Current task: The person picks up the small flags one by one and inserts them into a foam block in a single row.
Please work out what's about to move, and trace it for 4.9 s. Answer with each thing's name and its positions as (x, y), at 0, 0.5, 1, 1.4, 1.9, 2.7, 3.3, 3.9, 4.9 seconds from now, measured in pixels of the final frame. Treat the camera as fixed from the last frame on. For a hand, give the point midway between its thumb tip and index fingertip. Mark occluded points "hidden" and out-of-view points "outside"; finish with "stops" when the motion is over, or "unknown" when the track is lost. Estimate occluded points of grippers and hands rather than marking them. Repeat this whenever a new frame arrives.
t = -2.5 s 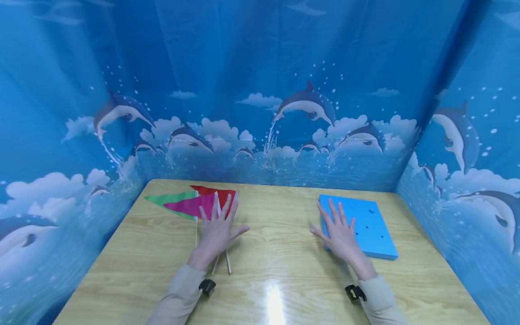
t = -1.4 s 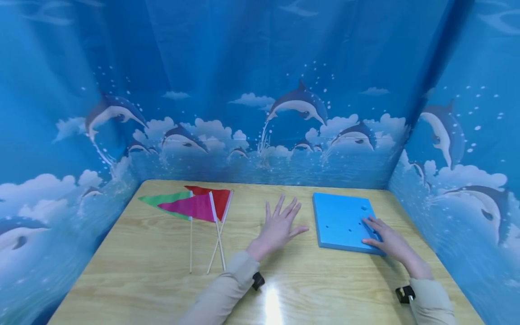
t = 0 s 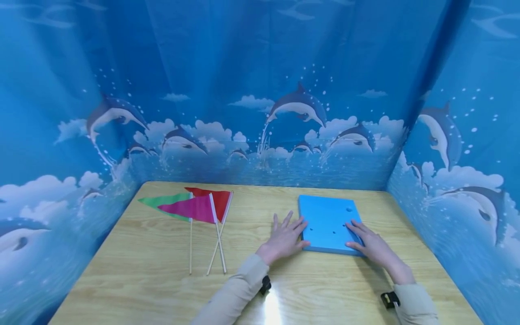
blue foam block: (330, 224) (318, 223) (308, 222) (298, 222) (285, 223) (271, 228) stops
magenta flag on a stick: (198, 209) (198, 209) (198, 209) (198, 209) (198, 209) (198, 209) (198, 209) (202, 207) (237, 172)
right hand: (345, 234) (334, 233) (324, 233) (316, 233) (303, 235) (290, 239) (297, 239) stops

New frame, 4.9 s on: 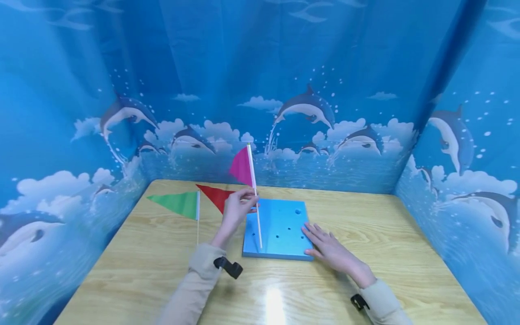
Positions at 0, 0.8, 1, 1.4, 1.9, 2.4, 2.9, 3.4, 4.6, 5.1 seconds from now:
magenta flag on a stick: (245, 172) (290, 169) (295, 171) (303, 178) stops
red flag on a stick: (220, 197) (220, 197) (220, 197) (220, 197) (220, 197) (220, 197) (220, 197) (220, 197) (225, 198) (226, 186)
left hand: (257, 195) (303, 197) (306, 198) (308, 205) (309, 205) (280, 197) (239, 200) (226, 221) (224, 227) (230, 214)

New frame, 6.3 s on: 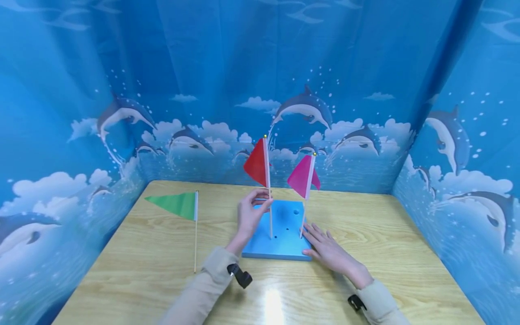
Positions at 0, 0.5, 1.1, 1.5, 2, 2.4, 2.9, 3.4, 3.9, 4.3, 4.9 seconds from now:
red flag on a stick: (259, 167) (268, 168) (272, 177) stops
green flag on a stick: (181, 204) (181, 204) (181, 204) (181, 204) (181, 204) (181, 204) (181, 204) (181, 204) (183, 204) (193, 202) (201, 180)
left hand: (271, 196) (278, 197) (280, 206) (280, 206) (266, 201) (240, 200) (212, 208) (195, 222) (195, 231) (193, 231) (206, 208)

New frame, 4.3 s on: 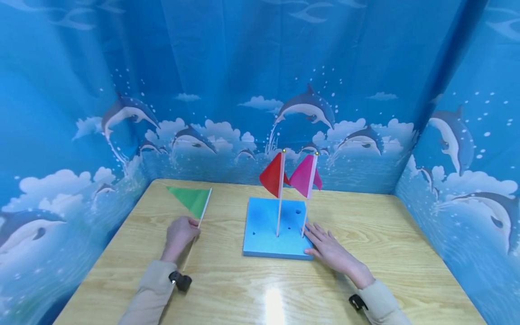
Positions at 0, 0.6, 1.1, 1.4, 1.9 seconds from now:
green flag on a stick: (196, 200) (204, 178) (221, 159) (232, 160) hidden
left hand: (196, 230) (208, 206) (233, 190) (244, 191) unknown

